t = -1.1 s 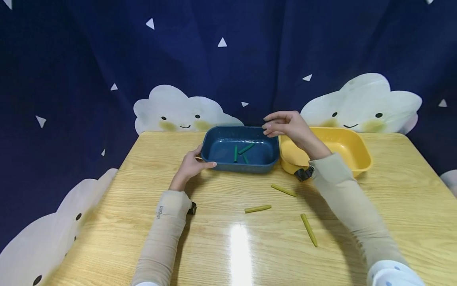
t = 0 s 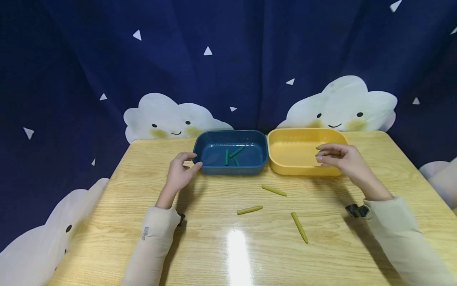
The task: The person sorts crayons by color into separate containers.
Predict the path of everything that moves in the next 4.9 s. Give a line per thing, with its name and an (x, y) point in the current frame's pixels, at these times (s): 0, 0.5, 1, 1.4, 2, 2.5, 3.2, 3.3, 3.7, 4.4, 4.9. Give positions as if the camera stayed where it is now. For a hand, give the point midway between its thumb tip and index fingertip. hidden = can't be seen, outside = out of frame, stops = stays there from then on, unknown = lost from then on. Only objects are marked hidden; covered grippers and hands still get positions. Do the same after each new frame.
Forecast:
yellow crayon: (250, 210) (250, 210) (250, 210) (250, 210) (251, 210) (255, 195) (266, 163) (266, 161) (271, 143) (281, 124) (294, 119)
left hand: (202, 159) (230, 170) (248, 194) (246, 211) (241, 213) (247, 199) (258, 164) (258, 161) (261, 143) (271, 124) (285, 115)
right hand: (318, 154) (338, 154) (348, 147) (348, 152) (346, 155) unknown

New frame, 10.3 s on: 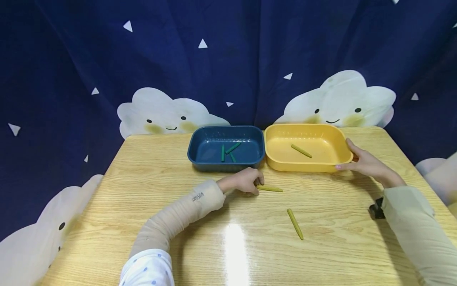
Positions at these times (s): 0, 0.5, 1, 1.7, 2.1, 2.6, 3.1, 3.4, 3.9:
yellow crayon: (269, 188) (271, 188) (275, 187) (283, 175) (287, 168) (292, 156) (302, 144) (307, 133) (316, 119)
left hand: (263, 189) (263, 188) (270, 182) (275, 170) (278, 163) (284, 151) (293, 138) (297, 127) (305, 113)

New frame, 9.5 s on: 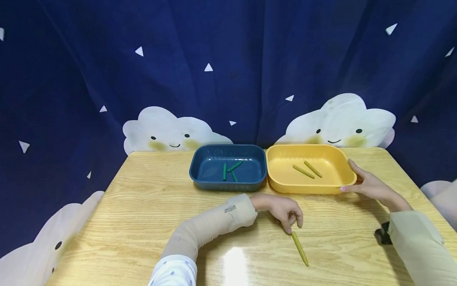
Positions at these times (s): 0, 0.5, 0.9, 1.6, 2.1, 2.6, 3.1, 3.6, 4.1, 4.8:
yellow crayon: (300, 248) (301, 248) (301, 248) (306, 240) (312, 222) (319, 203) (328, 171) (333, 152) (333, 141) (315, 164)
left hand: (297, 230) (296, 232) (295, 232) (301, 224) (306, 207) (309, 189) (315, 161) (321, 142) (323, 136) (308, 157)

